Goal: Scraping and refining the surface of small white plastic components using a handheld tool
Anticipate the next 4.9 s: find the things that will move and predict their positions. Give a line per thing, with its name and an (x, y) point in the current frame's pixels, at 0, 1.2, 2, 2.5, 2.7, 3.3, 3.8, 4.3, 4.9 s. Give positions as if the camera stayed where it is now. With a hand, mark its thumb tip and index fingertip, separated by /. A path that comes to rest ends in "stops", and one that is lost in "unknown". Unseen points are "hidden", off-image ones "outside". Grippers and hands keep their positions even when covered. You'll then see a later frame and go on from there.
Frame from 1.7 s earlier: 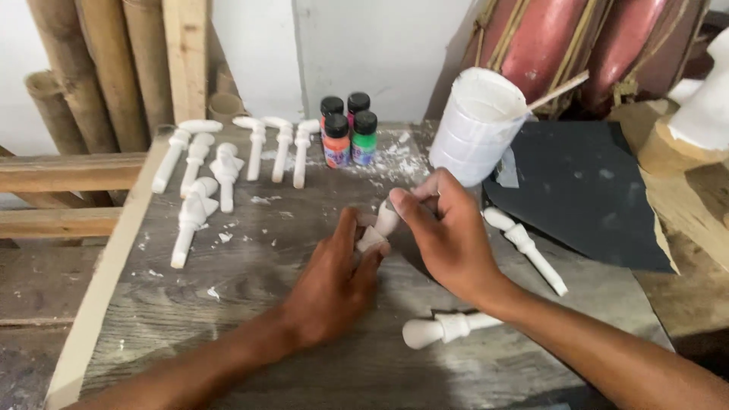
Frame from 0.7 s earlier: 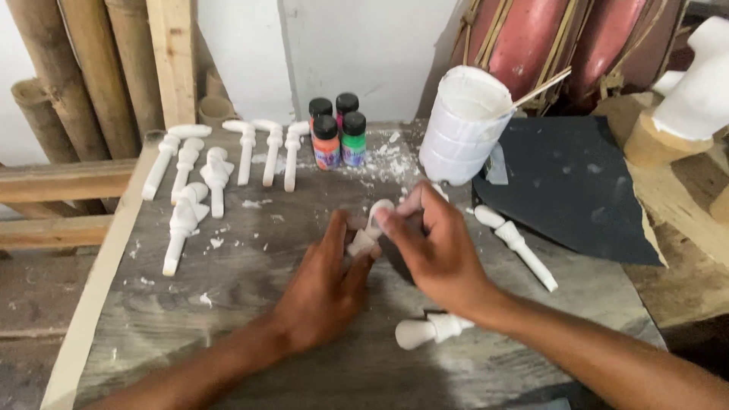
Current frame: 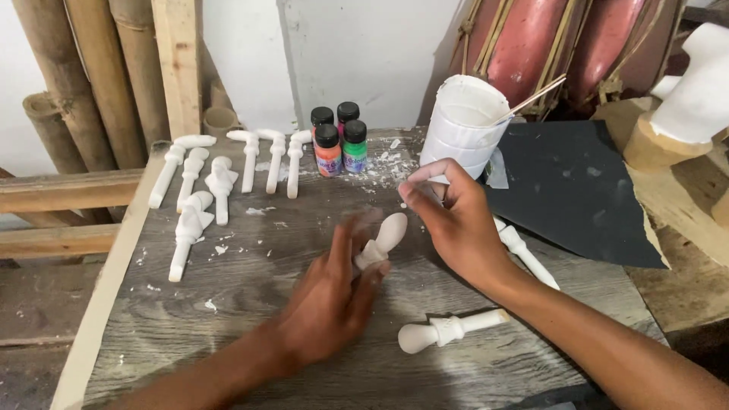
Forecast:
white carved puppet limb piece: (379, 245) (370, 233) (366, 233) (366, 231) (367, 233) (367, 234) (365, 233) (368, 238) (364, 233)
folded gray sandpaper strip: (410, 191) (392, 201) (381, 212) (377, 216) (379, 214) (372, 229) stops
left hand: (385, 264)/(379, 216) (372, 247)/(380, 222) (365, 241)/(381, 241) (367, 241)/(368, 257) (366, 243)/(382, 241) (372, 245)/(385, 232) (371, 244)/(383, 245) (372, 247)/(391, 225) (370, 248)/(374, 241)
right hand: (402, 186)/(407, 189) (394, 203)/(400, 215) (387, 216)/(404, 229) (379, 223)/(393, 230) (384, 218)/(401, 231) (373, 230)/(388, 237) (370, 236)/(385, 241) (379, 229)/(386, 236) (376, 240)/(383, 238)

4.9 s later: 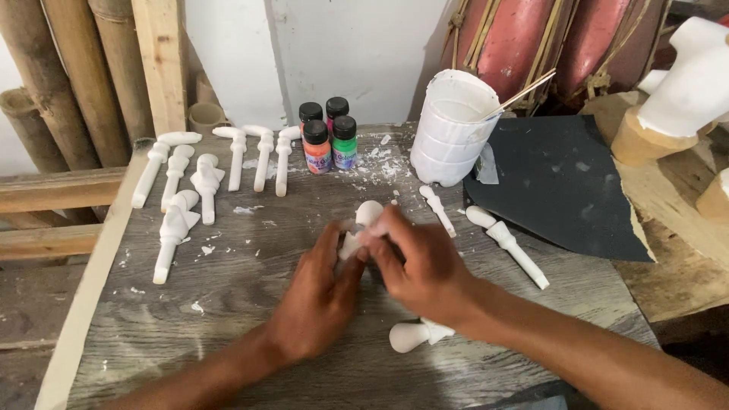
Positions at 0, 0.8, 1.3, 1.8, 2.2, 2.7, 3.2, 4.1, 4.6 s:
folded gray sandpaper strip: (362, 231) (367, 230) (374, 215) (369, 219) (367, 227) (369, 217) (384, 208) (374, 210) (368, 217)
left hand: (363, 250)/(367, 243) (368, 262)/(367, 252) (371, 255)/(370, 247) (359, 248)/(376, 247) (354, 250)/(365, 257) (348, 237)/(348, 257) (358, 250)/(370, 263) (348, 236)/(363, 258) (340, 237)/(357, 264)
right hand: (369, 242)/(376, 240) (370, 236)/(375, 239) (377, 220)/(392, 229) (378, 232)/(389, 236) (375, 241)/(375, 237) (374, 228)/(386, 231) (392, 211)/(408, 220) (382, 216)/(398, 224) (378, 224)/(397, 232)

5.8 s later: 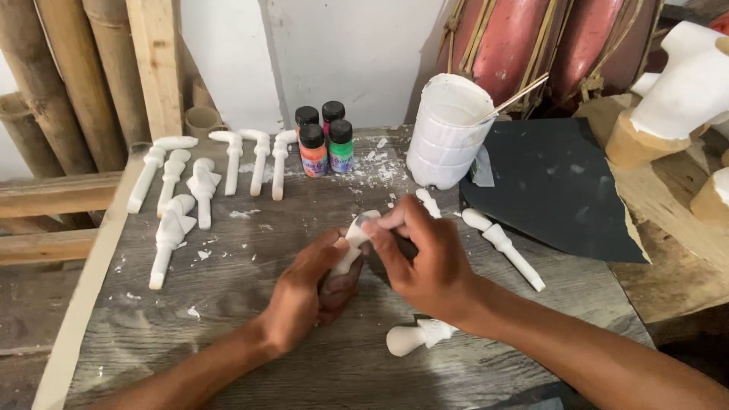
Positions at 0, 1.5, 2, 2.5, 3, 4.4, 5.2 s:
folded gray sandpaper strip: (363, 221) (366, 215) (363, 219) (357, 227) (361, 221) (371, 203) (350, 225)
left hand: (346, 241)/(343, 267) (347, 250)/(351, 265) (347, 244)/(346, 264) (345, 246)/(348, 266) (348, 244)/(350, 261) (348, 241)/(364, 243) (343, 230)/(360, 243)
right hand: (368, 234)/(386, 239) (373, 224)/(386, 231) (366, 230)/(382, 236) (361, 237)/(378, 241) (368, 230)/(382, 232) (371, 209)/(382, 213) (354, 228)/(357, 223)

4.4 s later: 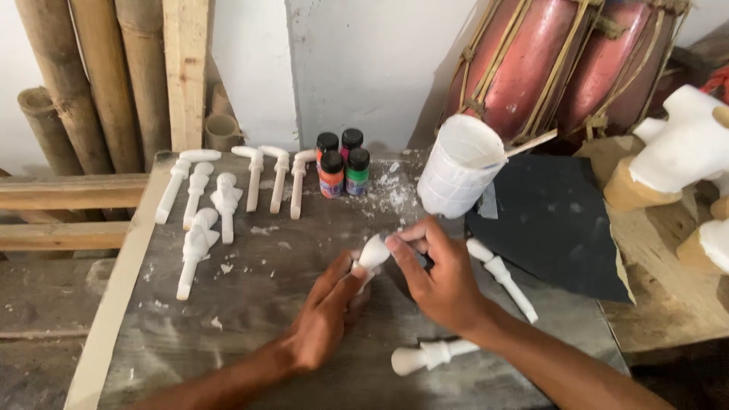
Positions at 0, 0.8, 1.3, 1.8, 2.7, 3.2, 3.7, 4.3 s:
folded gray sandpaper strip: (390, 239) (369, 257) (367, 247) (370, 242) (382, 238) (389, 233) (388, 235) (382, 239)
left hand: (364, 268)/(378, 269) (359, 255)/(373, 267) (364, 245)/(382, 265) (370, 258)/(385, 252) (375, 266)/(387, 261) (378, 268)/(382, 269) (383, 270)/(387, 269) (383, 268)/(389, 262)
right hand: (390, 246)/(399, 248) (373, 260)/(375, 255) (368, 254)/(378, 253) (371, 250)/(382, 251) (384, 246)/(389, 248) (392, 234)/(399, 243) (390, 239)/(399, 248) (384, 248)/(386, 254)

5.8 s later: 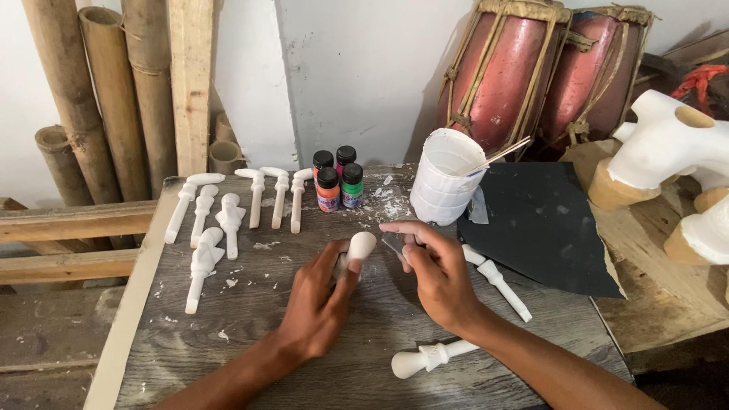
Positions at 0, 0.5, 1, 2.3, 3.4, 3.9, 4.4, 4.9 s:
white carved puppet limb piece: (355, 253) (358, 250) (357, 254) (358, 261) (363, 268) (354, 271) (356, 268) (362, 275)
left hand: (355, 261)/(360, 257) (359, 261)/(360, 249) (362, 264)/(361, 249) (365, 272)/(371, 259) (376, 290)/(376, 271) (365, 288)/(360, 260) (364, 284)/(361, 258) (372, 286)/(371, 268)
right hand: (411, 246)/(380, 229) (402, 237)/(389, 219) (399, 239)/(401, 230) (382, 265)/(384, 247) (382, 268)/(381, 218) (381, 270)/(380, 265) (378, 266)/(372, 258) (390, 246)/(397, 263)

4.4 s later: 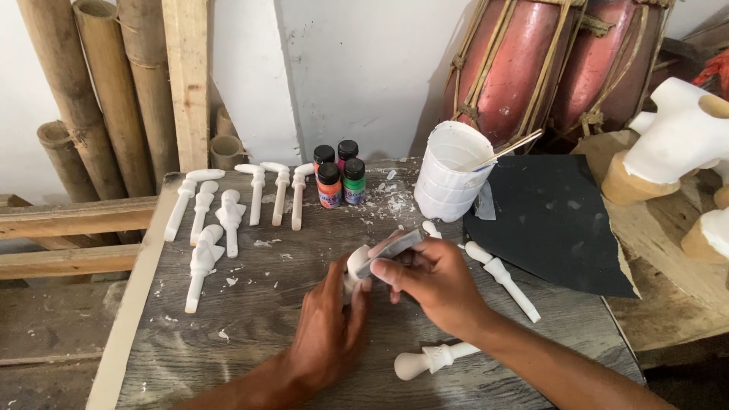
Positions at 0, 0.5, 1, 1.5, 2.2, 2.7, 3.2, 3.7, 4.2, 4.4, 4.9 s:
folded gray sandpaper strip: (390, 252) (406, 244) (399, 257) (383, 247) (376, 252) (384, 245) (382, 243) (381, 241) (384, 237) (381, 241) (386, 233)
left hand: (364, 286)/(361, 259) (372, 289)/(371, 269) (372, 289)/(371, 270) (368, 289)/(362, 277) (366, 288)/(365, 258) (371, 289)/(365, 257) (375, 291)/(366, 262) stops
right hand: (377, 268)/(372, 259) (390, 248)/(398, 265) (381, 261)/(398, 282) (379, 263)/(384, 281) (374, 267)/(395, 290) (382, 256)/(401, 281) (381, 255)/(398, 280) (377, 258)/(391, 284) (380, 256)/(388, 280) (376, 258)/(392, 282) (382, 253)/(386, 275)

